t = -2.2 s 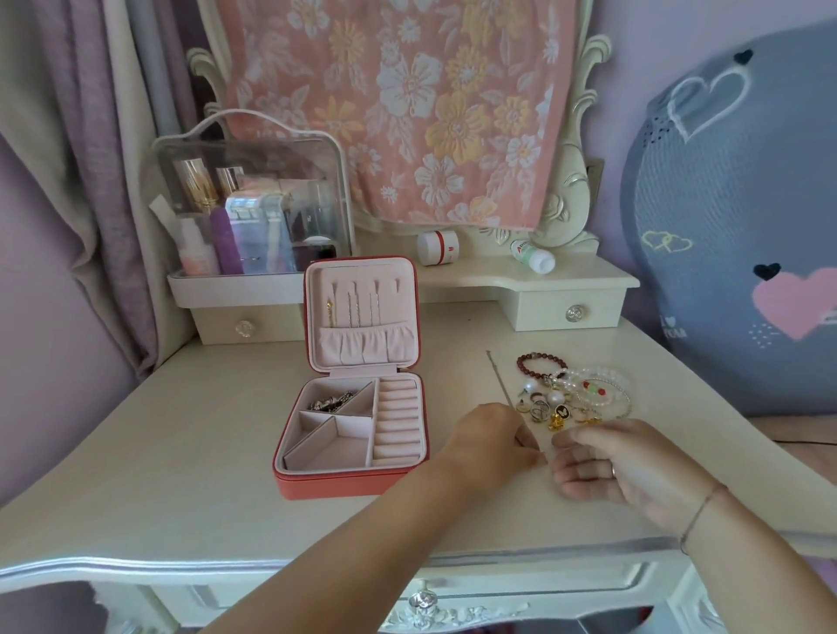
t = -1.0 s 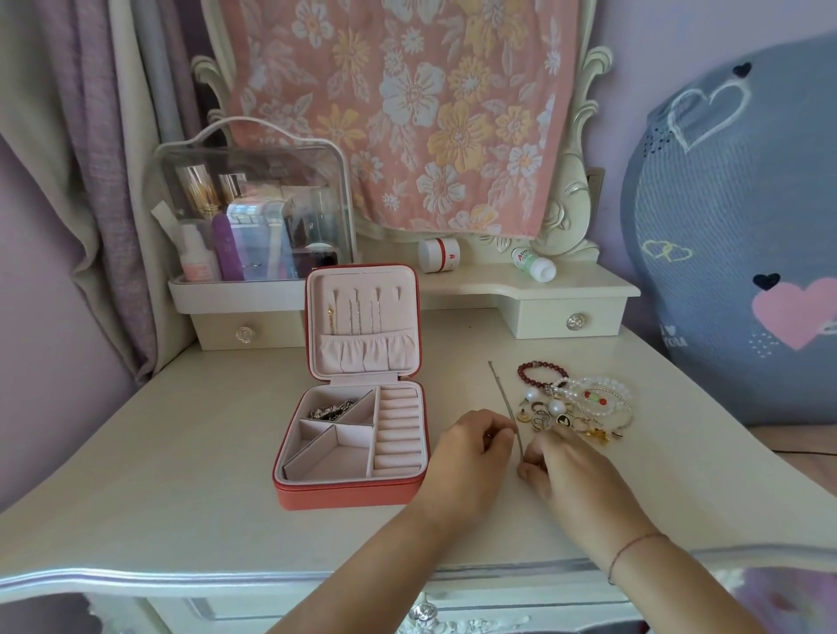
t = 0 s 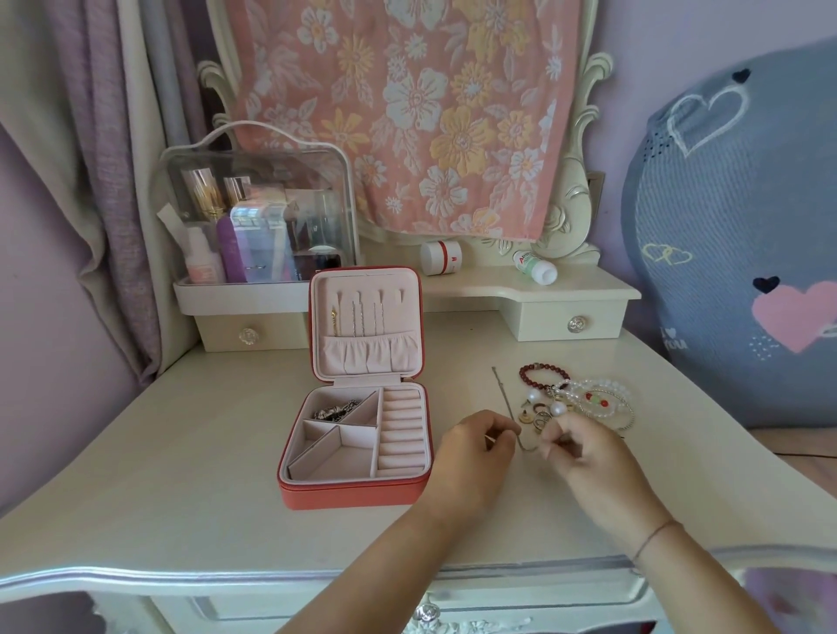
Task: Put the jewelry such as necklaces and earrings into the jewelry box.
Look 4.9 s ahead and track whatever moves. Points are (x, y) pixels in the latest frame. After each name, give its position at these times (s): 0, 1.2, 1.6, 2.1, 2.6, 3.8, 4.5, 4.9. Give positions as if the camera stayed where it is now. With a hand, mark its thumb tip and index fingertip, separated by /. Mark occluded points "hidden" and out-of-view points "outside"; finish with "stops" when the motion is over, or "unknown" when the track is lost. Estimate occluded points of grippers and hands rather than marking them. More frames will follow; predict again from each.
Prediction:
thin silver necklace: (511, 416) (426, 337) (384, 334) (403, 338) (405, 363) (408, 322) (399, 316) (465, 318)
left hand: (507, 428)/(522, 430) (414, 241)/(429, 252) (397, 244)/(399, 270) (384, 281)/(388, 288) (380, 295)/(380, 304) (381, 335)/(382, 338) (390, 333)/(393, 341) (356, 320)/(364, 319)
right hand: (539, 444)/(537, 447) (428, 389)/(428, 384) (393, 273)/(383, 265) (415, 283)/(415, 291) (414, 311)/(417, 318) (423, 317)/(409, 331) (407, 303)/(391, 308) (421, 346)/(411, 332)

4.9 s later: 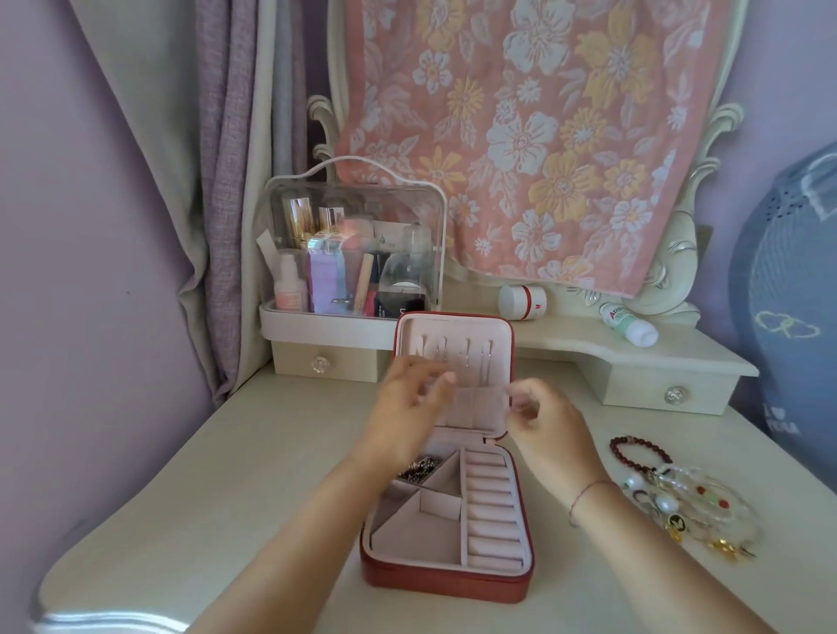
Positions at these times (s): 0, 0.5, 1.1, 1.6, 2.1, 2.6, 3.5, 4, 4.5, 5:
red jewelry box: (451, 471) (456, 469) (552, 495) (537, 486) (535, 483) (540, 486) (533, 480) stops
thin silver bangle: (722, 523) (722, 523) (722, 523) (722, 523) (723, 517) (724, 469) (533, 562) stops
white bead bracelet with red and green beads: (713, 495) (713, 495) (713, 495) (713, 495) (713, 495) (713, 495) (713, 495) (713, 495) (704, 492) (733, 466)
left hand: (447, 373)/(453, 371) (404, 442)/(429, 443) (492, 463)/(510, 464) (476, 430)/(488, 434) (474, 428)/(483, 425) (470, 426)/(488, 430) (464, 426)/(484, 437) stops
right hand: (512, 408)/(500, 390) (517, 501)/(505, 459) (613, 526)/(597, 495) (747, 487)/(732, 479) (736, 496)/(730, 502) (742, 458)/(728, 459) (555, 526)/(541, 542) (554, 521)/(549, 534) (694, 495)/(694, 486) (742, 436)/(731, 430)

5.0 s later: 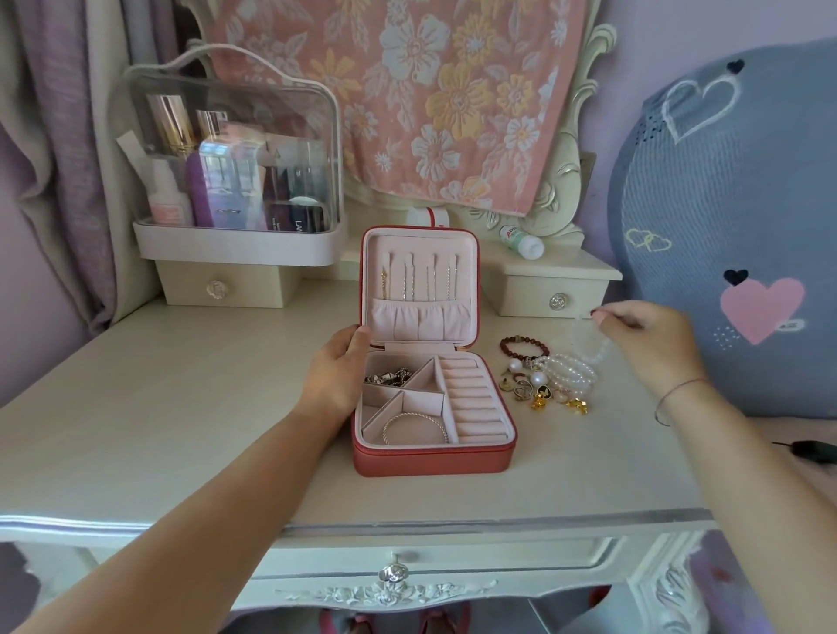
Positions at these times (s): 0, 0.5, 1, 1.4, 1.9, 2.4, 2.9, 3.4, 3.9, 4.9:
white bead bracelet with red and green beads: (587, 339) (419, 407) (415, 425) stops
double-strand pearl bracelet: (565, 373) (565, 373) (565, 373) (565, 373) (565, 375) (576, 370) (523, 320) (424, 411) (414, 420) (401, 414)
right hand: (594, 311)/(587, 309) (421, 379)/(413, 381) (423, 395)/(414, 398) (565, 364)/(560, 359) (567, 369)/(578, 381) (585, 352)/(573, 346) (532, 287)/(519, 279) (426, 390)/(416, 378) (412, 408)/(409, 403) (409, 452)/(400, 437)

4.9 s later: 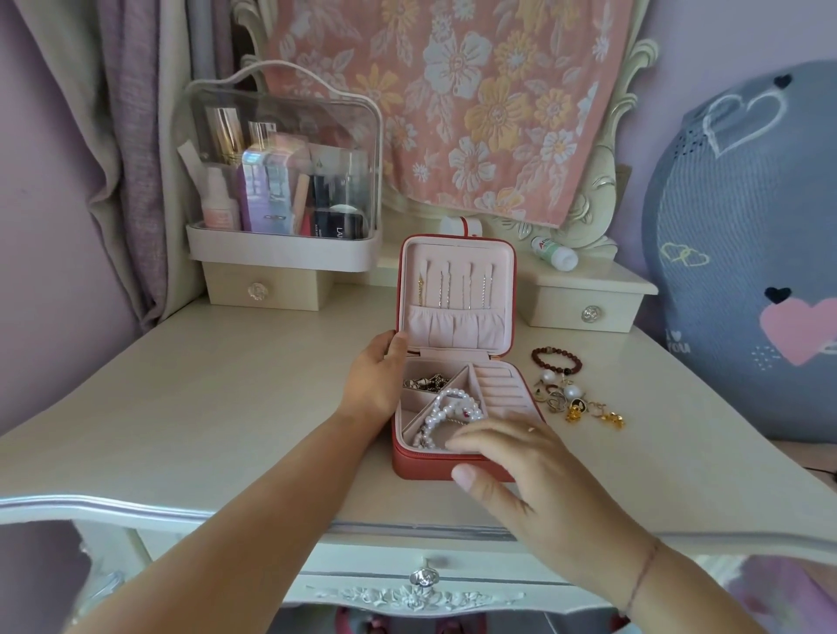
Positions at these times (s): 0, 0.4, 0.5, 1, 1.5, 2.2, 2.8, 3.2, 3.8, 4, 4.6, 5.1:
dark red bead bracelet: (556, 359) (556, 359) (556, 359) (556, 360) (556, 360) (510, 342) (451, 422) (434, 434) (439, 420) (445, 424) stops
large pearl earring: (548, 378) (548, 378) (548, 378) (548, 378) (548, 378) (548, 378) (548, 378) (548, 378) (548, 378) (548, 376) (547, 373) (496, 349)
left hand: (396, 330)/(413, 344) (396, 330)/(413, 344) (397, 330)/(413, 342) (397, 330)/(414, 342) (398, 330)/(414, 345) (397, 330)/(412, 342) (396, 331)/(412, 340) (399, 329)/(411, 348) (396, 331)/(407, 352) (396, 331)/(413, 341) (402, 308)/(415, 320) (400, 298)/(424, 318)
right hand: (454, 456)/(440, 441) (425, 484)/(419, 411) (434, 469)/(421, 415) (505, 359)/(493, 360) (560, 363)/(585, 368) (529, 314)/(524, 316) (463, 386)/(461, 394) (423, 467)/(408, 389) (397, 491)/(414, 432) (478, 396)/(472, 384) (539, 382)/(535, 370) (493, 354)/(491, 345)

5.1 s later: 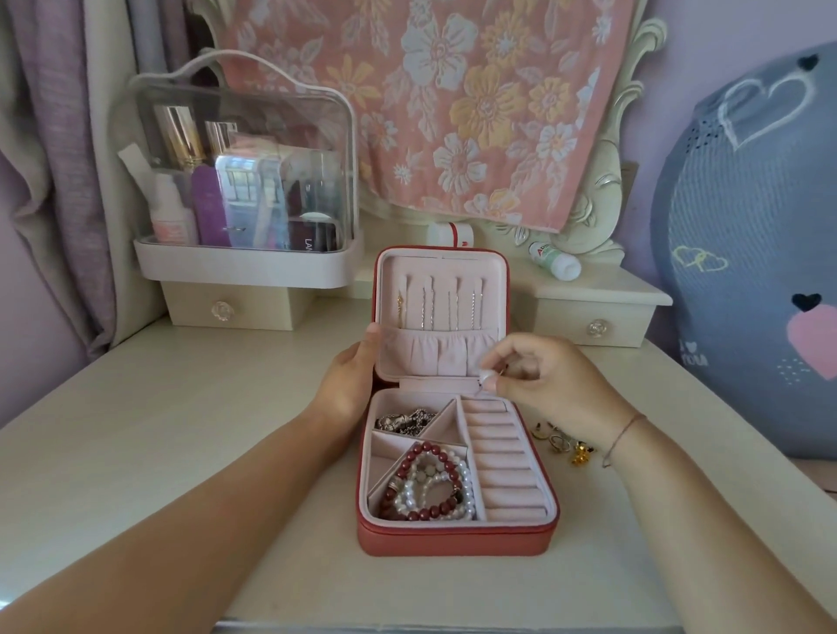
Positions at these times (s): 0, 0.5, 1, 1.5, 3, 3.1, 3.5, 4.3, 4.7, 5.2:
large pearl earring: (488, 379) (469, 401) stops
large pearl earring: (580, 428) (580, 428) (580, 428) (576, 426) (495, 403) stops
small gold and white earring: hidden hidden (571, 414) (571, 414) (571, 414) (571, 414) (571, 414) (568, 417) (509, 365) (475, 414)
right hand: (483, 386)/(481, 375) (466, 402)/(458, 391) (571, 384)/(567, 376) (565, 431)/(561, 414) (485, 403)/(481, 392) (486, 405)/(482, 394) (564, 394)/(559, 394) (557, 417)/(560, 415) (511, 371)/(507, 361) (477, 413)/(486, 422)

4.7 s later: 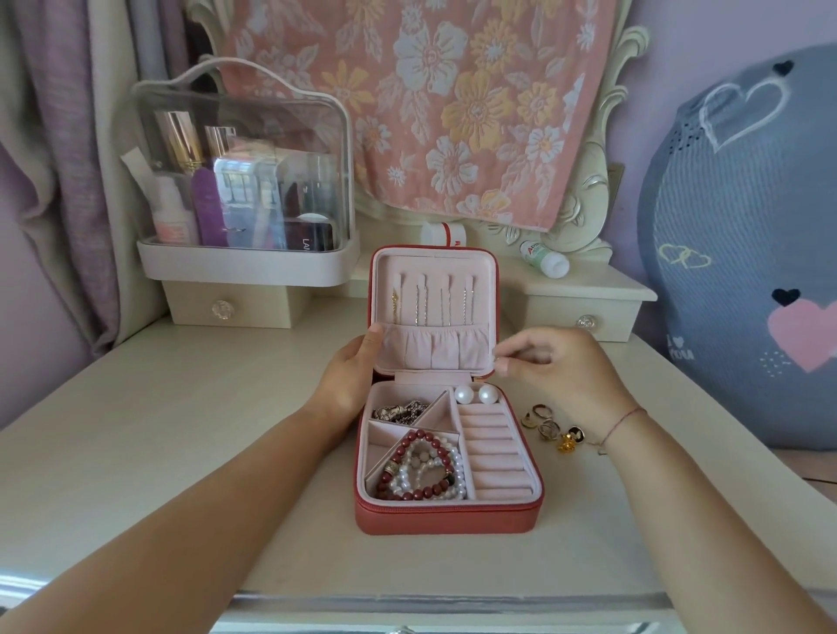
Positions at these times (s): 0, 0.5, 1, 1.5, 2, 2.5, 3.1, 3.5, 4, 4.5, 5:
small gold and white earring: (498, 357) (466, 404) (468, 411) stops
small gold and white earring: hidden hidden hidden (557, 395) (557, 395) (552, 381) (492, 406) (493, 407) (494, 409) (494, 409) hidden
gold flower earring: (566, 444) (566, 444) (566, 444) (566, 444) (566, 444) (566, 444) (566, 444) (566, 444) (566, 444) (561, 446) (482, 411)
right hand: (500, 363)/(496, 354) (468, 404)/(477, 411) (493, 419)/(468, 421) (580, 387)/(569, 381) (566, 395)/(558, 385) (549, 381)/(548, 386) (484, 405)/(492, 412) (491, 410)/(502, 401) (545, 392)/(541, 385) (565, 457)/(550, 448) (486, 412)/(474, 409)

